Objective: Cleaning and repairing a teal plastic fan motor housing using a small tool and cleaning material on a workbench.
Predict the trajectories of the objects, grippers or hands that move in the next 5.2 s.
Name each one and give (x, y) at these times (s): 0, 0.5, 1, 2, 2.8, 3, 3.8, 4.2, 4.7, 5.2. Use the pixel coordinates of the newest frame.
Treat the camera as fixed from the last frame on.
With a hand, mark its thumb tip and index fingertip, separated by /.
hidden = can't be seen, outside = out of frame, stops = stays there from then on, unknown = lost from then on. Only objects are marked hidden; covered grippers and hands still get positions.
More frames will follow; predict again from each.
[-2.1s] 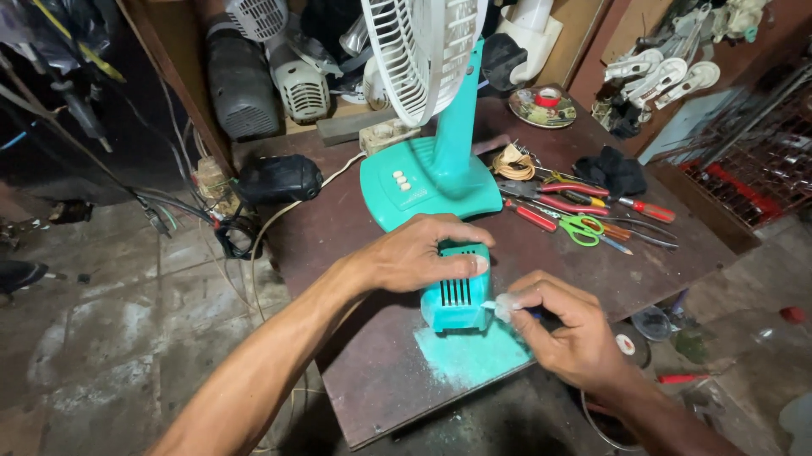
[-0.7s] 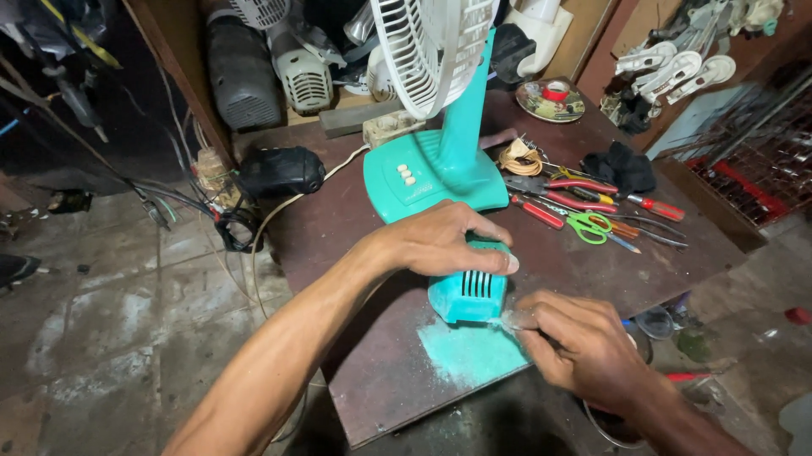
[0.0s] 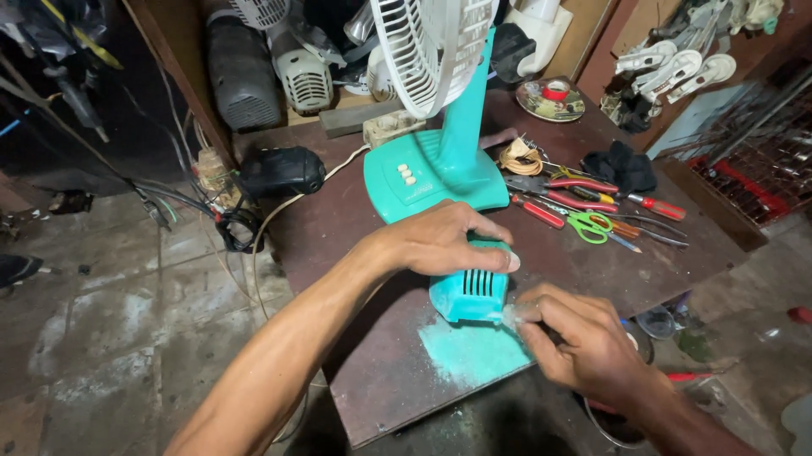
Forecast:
teal plastic fan motor housing: (472, 286) (472, 288) (473, 290) (468, 291) (470, 292) (468, 291) (468, 282) (464, 286) (476, 283) (492, 280)
small blue-handled craft knife: (523, 318) (528, 322) (528, 317) (525, 307) (526, 308) (526, 309) (517, 334) (523, 314) (574, 327) (585, 327)
left hand: (516, 266)/(511, 251) (518, 271)/(512, 251) (518, 271)/(510, 266) (515, 269)/(515, 261) (519, 269)/(496, 276) (518, 269)/(509, 270) (509, 258)/(507, 260) (508, 265)/(511, 254) (502, 263)/(506, 239) (500, 328)/(493, 233)
right hand: (519, 323)/(525, 323) (522, 326)/(521, 326) (516, 321)/(516, 322) (518, 311)/(516, 313) (516, 310)/(512, 311) (516, 314)/(514, 316) (503, 336)/(504, 336) (512, 314)/(508, 314) (547, 321)/(544, 312) (574, 334)/(560, 312)

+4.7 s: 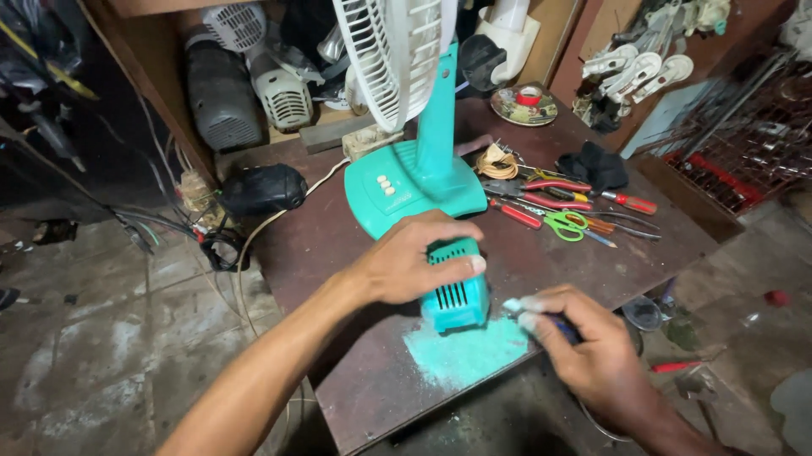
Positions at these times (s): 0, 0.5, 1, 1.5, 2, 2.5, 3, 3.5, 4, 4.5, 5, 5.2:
teal plastic fan motor housing: (455, 286) (471, 282) (461, 295) (435, 308) (449, 310) (459, 293) (459, 299) stops
small blue-handled craft knife: (553, 323) (566, 323) (557, 336) (551, 348) (548, 333) (541, 309) (529, 316) (509, 324) stops
left hand: (478, 265)/(483, 242) (481, 329)/(470, 237) (457, 322)/(476, 237) (447, 321)/(456, 271) (461, 340)/(493, 265) (465, 318)/(504, 253) (493, 295)/(506, 254) (488, 271)/(506, 261) (488, 272)/(505, 263) (493, 266)/(502, 261) stops
right hand: (528, 320)/(525, 311) (556, 331)/(542, 310) (551, 346)/(535, 309) (546, 354)/(529, 337) (543, 334)/(531, 326) (518, 307)/(510, 297) (515, 309)/(511, 317) (504, 325)/(500, 325) (506, 317)/(521, 334) (501, 325)/(517, 343) (499, 339)/(506, 340) (503, 328)/(513, 336)

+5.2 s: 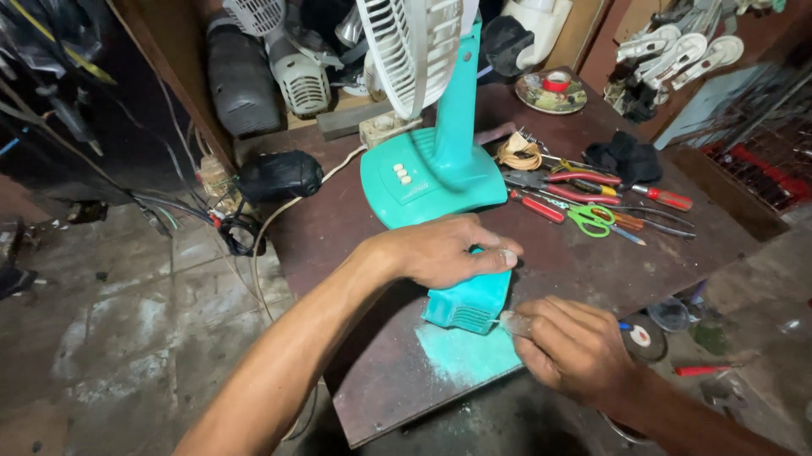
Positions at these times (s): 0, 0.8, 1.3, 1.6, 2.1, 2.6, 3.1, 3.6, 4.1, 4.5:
small blue-handled craft knife: (523, 323) (528, 321) (527, 332) (526, 333) (523, 339) (530, 325) (529, 326) (536, 313) (532, 315) (527, 324)
right hand: (519, 326)/(529, 335) (526, 319)/(541, 341) (515, 336)/(522, 340) (512, 341)/(522, 344) (508, 339)/(523, 352) (519, 327)/(533, 339) (516, 333)/(521, 336) (530, 324)/(536, 317) (525, 321)/(532, 322) (517, 332)/(528, 334)

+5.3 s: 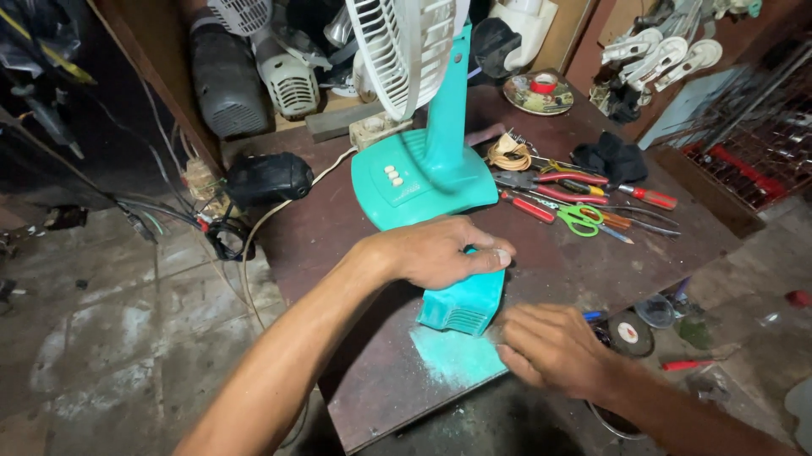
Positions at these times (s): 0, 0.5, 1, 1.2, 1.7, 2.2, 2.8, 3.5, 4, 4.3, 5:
teal plastic fan motor housing: (463, 295) (462, 296) (464, 295) (466, 292) (475, 275) stops
small blue-handled craft knife: (515, 331) (519, 325) (520, 326) (522, 328) (544, 322) (538, 306) (532, 325) (542, 278) (532, 313) stops
left hand: (507, 258)/(511, 263) (507, 258)/(511, 261) (508, 258)/(511, 264) (512, 280)/(512, 252) (487, 276)/(495, 232) (488, 257)/(487, 252) (483, 260)/(486, 248) (489, 260)/(490, 241) (483, 256)/(491, 250) stops
right hand: (500, 339)/(524, 349) (510, 328)/(529, 334) (510, 339)/(513, 333) (508, 342)/(530, 344) (541, 320)/(537, 319) (526, 303)/(525, 311) (517, 322)/(525, 327) (528, 274)/(526, 272) (520, 324)/(522, 319) (515, 317)/(518, 314) (523, 310)/(523, 311)

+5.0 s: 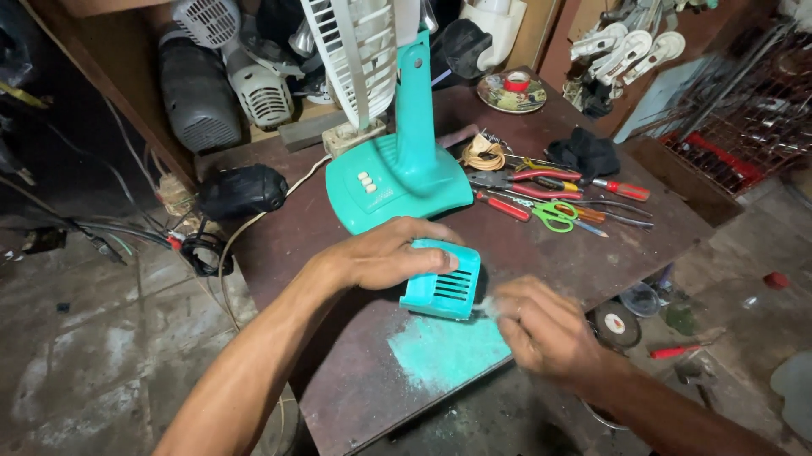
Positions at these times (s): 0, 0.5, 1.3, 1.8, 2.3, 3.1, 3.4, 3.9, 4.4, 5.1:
teal plastic fan motor housing: (443, 279) (442, 281) (443, 281) (454, 263) (462, 278) (460, 290) stops
small blue-handled craft knife: (505, 308) (505, 312) (501, 318) (522, 316) (545, 307) (531, 318) (515, 325) (534, 329) (535, 325) (527, 328)
left hand: (453, 261)/(465, 255) (451, 262)/(461, 258) (453, 264)/(463, 253) (452, 236)/(467, 213) (470, 284)/(457, 213) (464, 281)/(463, 242) (462, 286)/(462, 242) (467, 289)/(465, 246) stops
right hand: (496, 311)/(496, 312) (498, 313)/(490, 312) (494, 327)/(489, 323) (512, 317)/(507, 307) (517, 295)/(511, 284) (504, 307)/(505, 301) (497, 327)/(494, 330) (510, 317)/(507, 318) (511, 315)/(509, 319) (512, 323)/(511, 325)

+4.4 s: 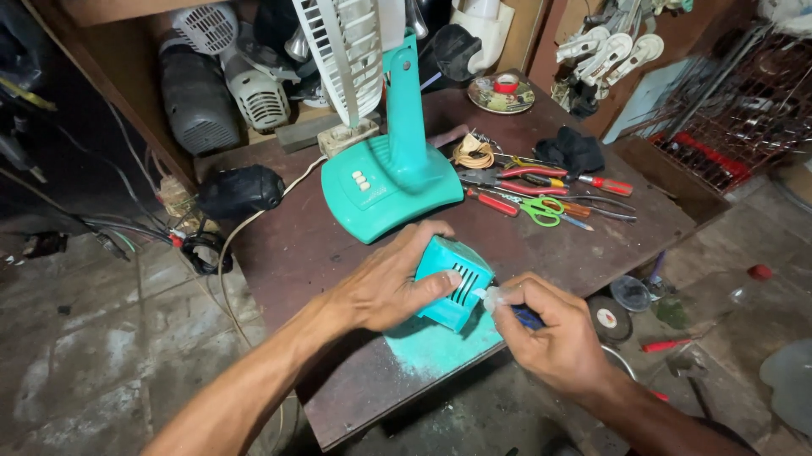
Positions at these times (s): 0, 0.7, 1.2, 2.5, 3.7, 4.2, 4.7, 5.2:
teal plastic fan motor housing: (452, 284) (453, 283) (451, 279) (451, 282) (446, 261) (471, 265) (450, 257) (439, 287)
small blue-handled craft knife: (520, 312) (512, 314) (499, 304) (501, 320) (536, 301) (554, 295) (546, 278) (541, 291)
left hand: (455, 276)/(453, 241) (457, 277)/(451, 239) (454, 269)/(446, 234) (455, 273)/(446, 235) (442, 247)/(423, 236) (483, 270)/(442, 239) (446, 293)/(428, 207) (372, 312)/(445, 238)
right hand: (498, 303)/(496, 307) (499, 310)/(497, 312) (494, 305)/(482, 294) (493, 325)/(480, 313) (514, 294)/(511, 278) (536, 280)/(529, 275) (538, 280)/(532, 264) (526, 301)/(517, 278)

